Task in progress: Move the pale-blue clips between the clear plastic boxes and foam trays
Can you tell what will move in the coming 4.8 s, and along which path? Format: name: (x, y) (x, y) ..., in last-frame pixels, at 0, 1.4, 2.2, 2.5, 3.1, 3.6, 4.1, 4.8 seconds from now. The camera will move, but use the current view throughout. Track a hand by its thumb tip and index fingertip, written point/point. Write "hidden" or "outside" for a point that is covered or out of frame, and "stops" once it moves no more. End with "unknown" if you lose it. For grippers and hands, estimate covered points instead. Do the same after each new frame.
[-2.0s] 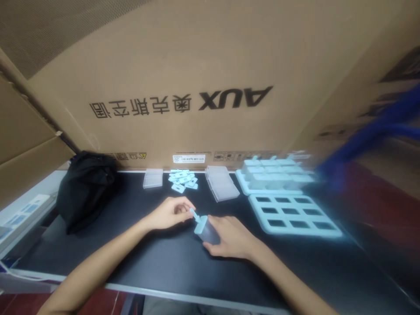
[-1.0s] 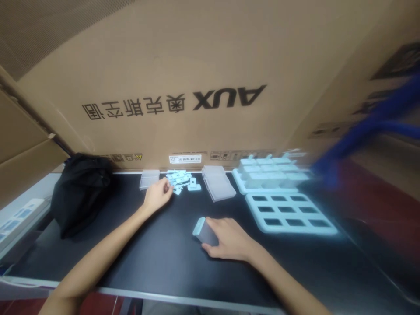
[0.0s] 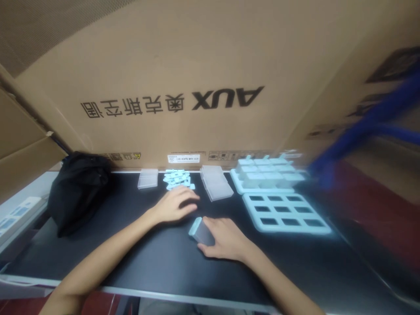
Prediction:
clear plastic mold box: (203, 234) (201, 232) (197, 237) (177, 219) (148, 192) stops
pale-blue mold lid: (195, 227) (173, 205) hidden hidden hidden hidden hidden hidden
left hand: (195, 208)/(199, 201) (172, 207)/(170, 204) (189, 251)/(197, 225) (167, 228)/(172, 214) (140, 200)/(142, 193) (143, 199)/(145, 186) (149, 196)/(149, 185) (149, 197)/(149, 185)
right hand: (201, 245)/(205, 232) (202, 244)/(208, 233) (198, 252)/(204, 237) (196, 245)/(199, 230) (252, 190)/(257, 184) (275, 185)/(284, 183) (277, 184)/(289, 187) unknown

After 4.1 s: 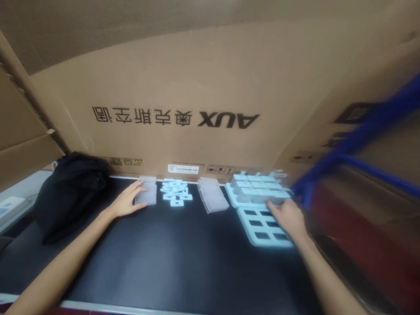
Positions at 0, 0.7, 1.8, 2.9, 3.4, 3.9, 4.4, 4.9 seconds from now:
clear plastic mold box: (278, 200) hidden (182, 192) (142, 180) (145, 179) stops
pale-blue lid with stick: (280, 193) hidden (171, 190) hidden hidden hidden hidden hidden
clear plastic mold box: (261, 199) (261, 199) (261, 199) (261, 199) (261, 199) (261, 199) (264, 197) (212, 184)
pale-blue lid with stick: (263, 192) (263, 192) (263, 192) (263, 192) (263, 192) (263, 192) (265, 191) (208, 176)
left hand: (145, 204)/(146, 192) (145, 205)/(146, 192) (145, 206)/(146, 193) (136, 190)/(137, 187) (136, 192)/(138, 189) (144, 205)/(146, 201) stops

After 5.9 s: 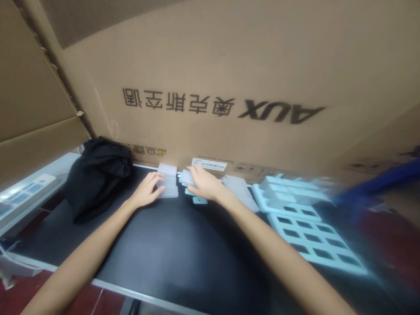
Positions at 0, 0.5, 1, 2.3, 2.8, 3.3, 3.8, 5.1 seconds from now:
clear plastic mold box: (187, 179) (165, 178) stops
clear plastic mold box: (283, 198) (283, 198) (283, 198) (283, 198) (282, 202) (283, 198) (217, 177) (165, 189)
pale-blue lid with stick: (285, 191) (285, 191) (285, 191) (285, 191) (284, 195) (283, 189) (210, 179) hidden
left hand: (163, 187)/(164, 184) (154, 176)/(153, 179) stops
right hand: (188, 184)/(187, 173) (165, 185)/(166, 178) (167, 197)/(168, 190) (278, 197)/(284, 201) (267, 201)/(277, 210) (271, 197)/(281, 198) (209, 179)/(217, 171) (165, 199)/(167, 187)

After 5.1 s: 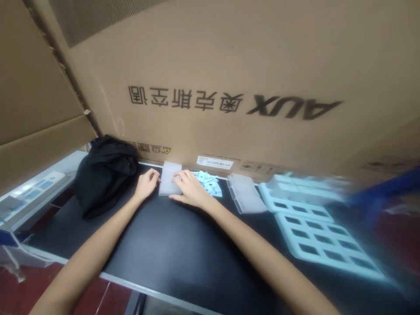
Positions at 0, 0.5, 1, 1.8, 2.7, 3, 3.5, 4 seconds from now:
clear plastic mold box: (336, 198) (336, 198) (336, 198) (328, 200) (299, 175) (224, 172) (210, 172) (193, 167)
pale-blue lid with stick: (339, 192) (339, 192) (339, 192) (333, 192) (300, 163) (220, 168) (203, 178) hidden
left hand: (158, 174)/(158, 178) (167, 195)/(166, 183) (166, 194)/(166, 188) (162, 191)/(162, 186) (158, 183)/(159, 182) (158, 182)/(160, 182) (160, 183)/(162, 182) (167, 195)/(167, 184)
right hand: (170, 197)/(172, 184) (265, 184)/(263, 177) unknown

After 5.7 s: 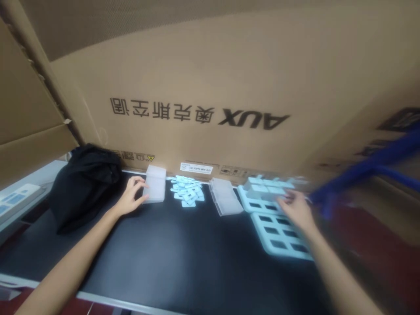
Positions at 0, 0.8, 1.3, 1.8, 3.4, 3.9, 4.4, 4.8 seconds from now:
clear plastic mold box: (276, 196) (242, 189) (219, 184) (199, 186) (155, 181) stops
pale-blue lid with stick: (277, 189) (239, 182) (214, 177) (192, 188) hidden hidden hidden hidden
clear plastic mold box: (258, 194) (258, 194) (258, 194) (258, 194) (258, 194) (258, 194) (258, 193) (254, 185)
pale-blue lid with stick: (259, 187) (259, 187) (259, 187) (259, 187) (259, 187) (260, 187) (260, 186) (254, 177)
left hand: (148, 195)/(148, 189) (146, 193)/(147, 187) (147, 194)/(148, 188) (148, 194)/(148, 188) (135, 184)/(132, 186) stops

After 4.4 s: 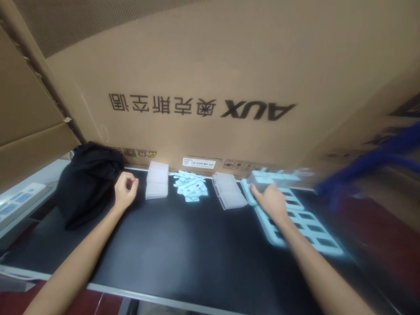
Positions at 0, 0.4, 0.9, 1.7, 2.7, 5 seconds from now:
clear plastic mold box: (262, 186) (257, 178) (207, 179) (157, 188) stops
pale-blue lid with stick: (263, 179) (257, 170) (200, 183) hidden hidden hidden
left hand: (136, 180)/(133, 183) (138, 181)/(135, 183) (139, 181)/(136, 184) (142, 184)/(143, 183) unknown
right hand: (251, 185)/(265, 188) (246, 179)/(254, 173) (201, 184)/(207, 175) (164, 195)/(162, 186) (280, 176)/(287, 169) unknown

